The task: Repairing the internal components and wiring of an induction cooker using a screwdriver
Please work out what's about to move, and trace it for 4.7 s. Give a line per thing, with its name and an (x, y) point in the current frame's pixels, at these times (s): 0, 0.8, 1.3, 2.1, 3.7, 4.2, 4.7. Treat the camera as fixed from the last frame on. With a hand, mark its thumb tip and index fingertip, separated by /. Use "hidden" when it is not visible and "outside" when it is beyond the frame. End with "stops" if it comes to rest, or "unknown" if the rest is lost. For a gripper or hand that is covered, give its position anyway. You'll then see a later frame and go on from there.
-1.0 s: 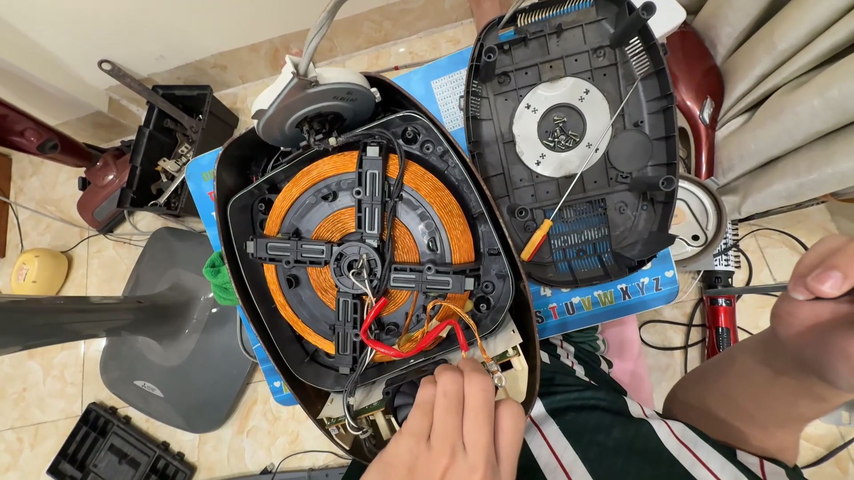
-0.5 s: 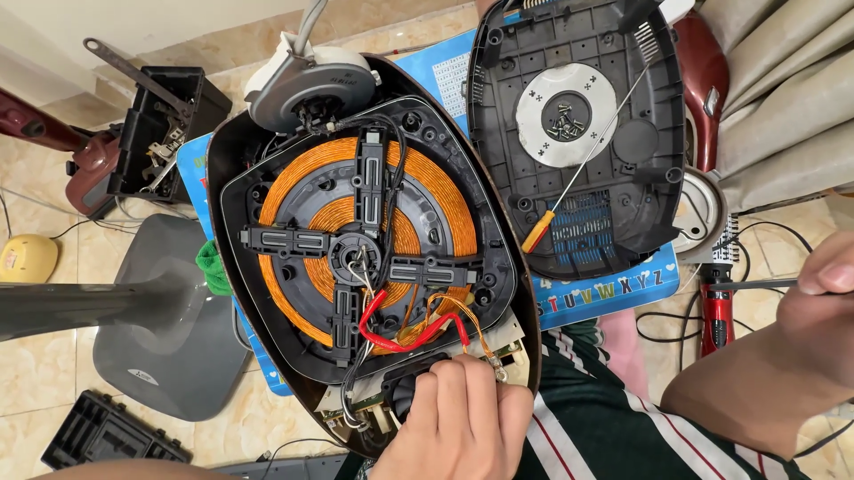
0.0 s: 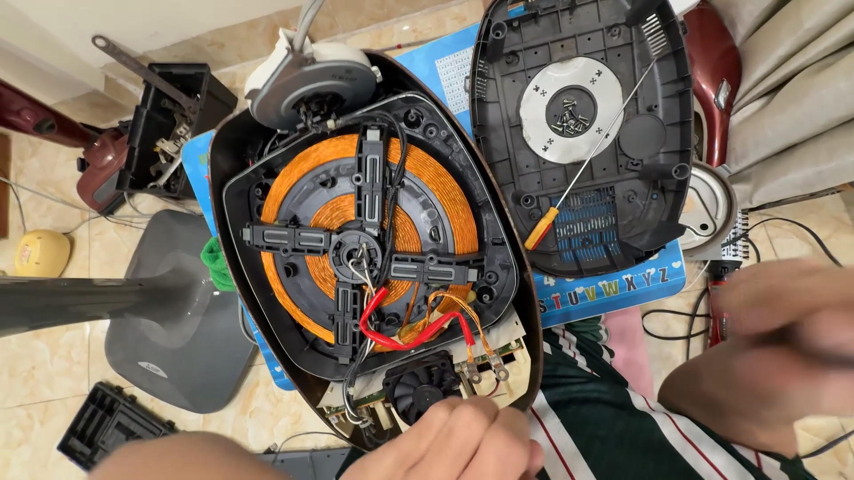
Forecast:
black-handled screwdriver: (787, 339) (630, 300) (612, 292) (641, 124) (608, 191) stops
long yellow-handled screwdriver: (579, 173) (579, 173) (579, 173) (579, 173) (568, 181) (605, 276) (652, 393)
small metal screw: (507, 385) (527, 408) (520, 409) hidden hidden hidden hidden
left hand: (533, 427)/(521, 428) (519, 406)/(513, 400) (488, 411)/(502, 398) (432, 361)/(372, 405) (446, 351)/(404, 380) (448, 353)/(402, 382) (448, 348)/(409, 377)
right hand: (680, 386)/(746, 361) (536, 405)/(541, 412) (528, 403)/(527, 401) (595, 133)/(580, 112) (569, 231)/(555, 220) unknown

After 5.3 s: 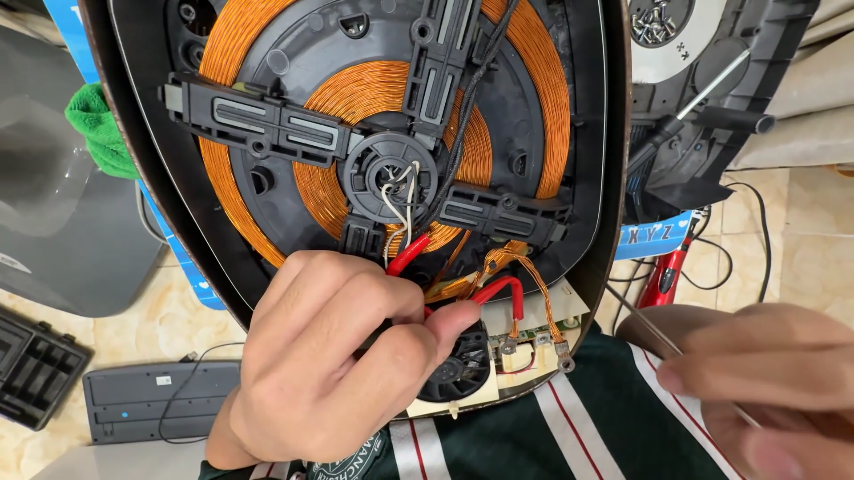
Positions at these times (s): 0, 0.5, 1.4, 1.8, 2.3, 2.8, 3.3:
long yellow-handled screwdriver: (681, 357) (679, 368) (676, 423) (679, 460) hidden hidden hidden
left hand: (473, 303)/(419, 346) (466, 302)/(414, 344) (461, 300)/(411, 346) (455, 305)/(400, 351) (456, 311)/(404, 353) (455, 309)/(406, 352) (461, 311)/(405, 360)
right hand: (726, 437)/(745, 461) (752, 434)/(689, 404) outside outside outside outside outside

